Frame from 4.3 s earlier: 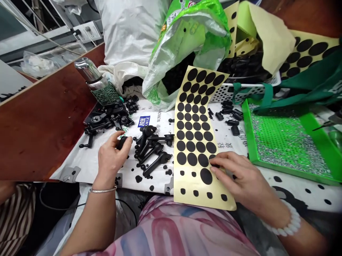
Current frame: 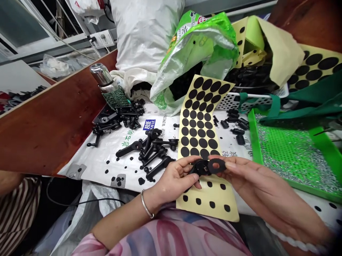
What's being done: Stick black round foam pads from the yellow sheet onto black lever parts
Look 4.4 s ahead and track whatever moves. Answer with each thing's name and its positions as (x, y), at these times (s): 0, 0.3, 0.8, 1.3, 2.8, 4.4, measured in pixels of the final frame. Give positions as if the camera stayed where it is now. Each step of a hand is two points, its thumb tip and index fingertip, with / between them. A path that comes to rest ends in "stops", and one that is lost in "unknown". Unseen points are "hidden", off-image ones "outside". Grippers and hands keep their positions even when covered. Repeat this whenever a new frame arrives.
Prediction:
black plastic lever: (197, 168) (195, 171) (193, 172) (194, 170) (197, 167) (144, 161)
black round foam pad: (216, 166) (206, 171) (202, 171) (203, 169) (202, 166) (153, 164)
left hand: (206, 178)/(202, 158) (200, 183)/(201, 159) (200, 187)/(203, 158) (204, 178)/(202, 158) (200, 172)/(200, 159) (198, 181)/(200, 163)
right hand: (224, 160)/(215, 159) (213, 166)/(206, 162) (210, 165)/(209, 169) (211, 166)/(213, 174) (210, 162)/(214, 156) (210, 165)/(207, 166)

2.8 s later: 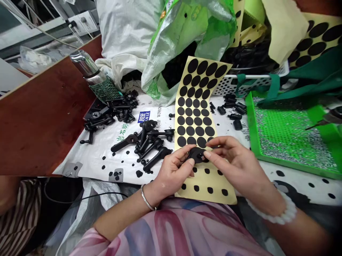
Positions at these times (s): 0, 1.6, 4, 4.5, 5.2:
black plastic lever: (193, 156) (140, 154) stops
black plastic lever: hidden hidden (164, 128) (197, 172) (189, 159)
black round foam pad: (198, 154) (150, 156) stops
black round foam pad: (202, 156) (202, 156) hidden (202, 142) (203, 155)
left hand: (196, 161)/(197, 147) (195, 169)/(197, 152) (155, 124)/(152, 128) (203, 166)/(208, 158) (196, 168)/(194, 150)
right hand: (206, 150)/(211, 144) (207, 152)/(204, 153) unknown

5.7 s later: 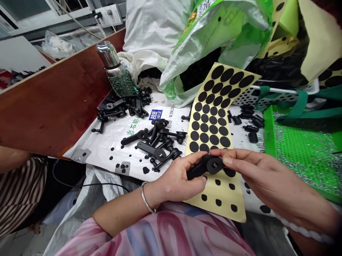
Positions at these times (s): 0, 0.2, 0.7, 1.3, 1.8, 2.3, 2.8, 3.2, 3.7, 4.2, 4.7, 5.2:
black plastic lever: (203, 166) (204, 167) (204, 167) (204, 165) (204, 166) (205, 166) (203, 165) (203, 166) (202, 159) (203, 164) stops
black round foam pad: (215, 165) (215, 165) (214, 165) (217, 163) (214, 164) (214, 164) (215, 164) (215, 164) (212, 158) (219, 165) (220, 168) (217, 165)
left hand: (207, 180)/(212, 154) (207, 180)/(212, 154) (212, 176)/(214, 157) (213, 177)/(211, 154) (213, 177)/(211, 154) (213, 179)/(211, 154) (210, 178)/(205, 150) (210, 177)/(209, 153) (200, 168)/(204, 146) (205, 174)/(211, 152) stops
right hand: (222, 158)/(215, 156) (222, 157)/(219, 161) (221, 157)/(218, 162) (224, 157)/(220, 159) (220, 158)/(219, 161) (222, 159)/(221, 163) (221, 158)/(223, 166) (221, 158)/(217, 158) (220, 167)/(221, 175) (226, 157)/(221, 158) (228, 159)/(224, 165) (224, 158)/(224, 166)

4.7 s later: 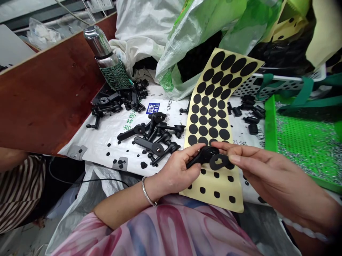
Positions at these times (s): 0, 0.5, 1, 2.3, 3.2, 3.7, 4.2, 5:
black plastic lever: (201, 156) (203, 158) (203, 158) (202, 156) (203, 158) (199, 150) (153, 122) (154, 121)
black round foam pad: (219, 161) (215, 158) (214, 157) (211, 154) (211, 159) (200, 152) (154, 116) hidden
left hand: (201, 166)/(207, 145) (202, 168)/(209, 145) (201, 169)/(209, 146) (205, 160)/(207, 147) (208, 160)/(210, 149) (196, 152)/(202, 142) (153, 125)/(151, 112) (221, 178)/(217, 156)
right hand: (227, 152)/(223, 158) (223, 150)/(223, 158) (222, 152)/(218, 155) (220, 148)/(220, 152) (210, 146)/(210, 150) unknown

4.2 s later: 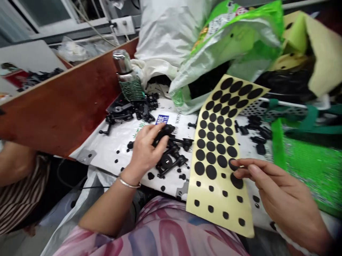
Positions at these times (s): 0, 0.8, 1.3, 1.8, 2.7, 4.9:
black plastic lever: (164, 133) (164, 132) (164, 132) (167, 141) (173, 130) (160, 132)
black round foam pad: (237, 181) (237, 181) (211, 147) (194, 125) (186, 103) (215, 119)
left hand: (167, 138)/(166, 125) (233, 199)/(228, 175) unknown

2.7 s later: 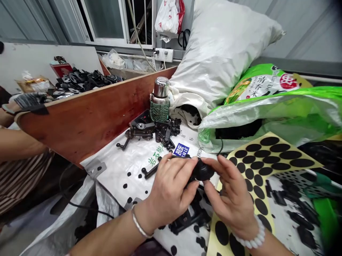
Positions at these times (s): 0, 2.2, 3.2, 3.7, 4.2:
black plastic lever: (197, 171) (184, 171) stops
black plastic lever: hidden (180, 147) (214, 202) (220, 196) (224, 208)
black round foam pad: (220, 149) (251, 178) (236, 183) (251, 206) (239, 208)
left hand: (195, 183)/(197, 160) (170, 142)/(169, 151) (221, 203)/(210, 174) (224, 210)/(222, 183) (236, 233)/(232, 191)
right hand: (208, 181)/(223, 157) (249, 225)/(260, 197) (229, 224)/(246, 199) (283, 228)/(254, 201) (267, 223)/(247, 204)

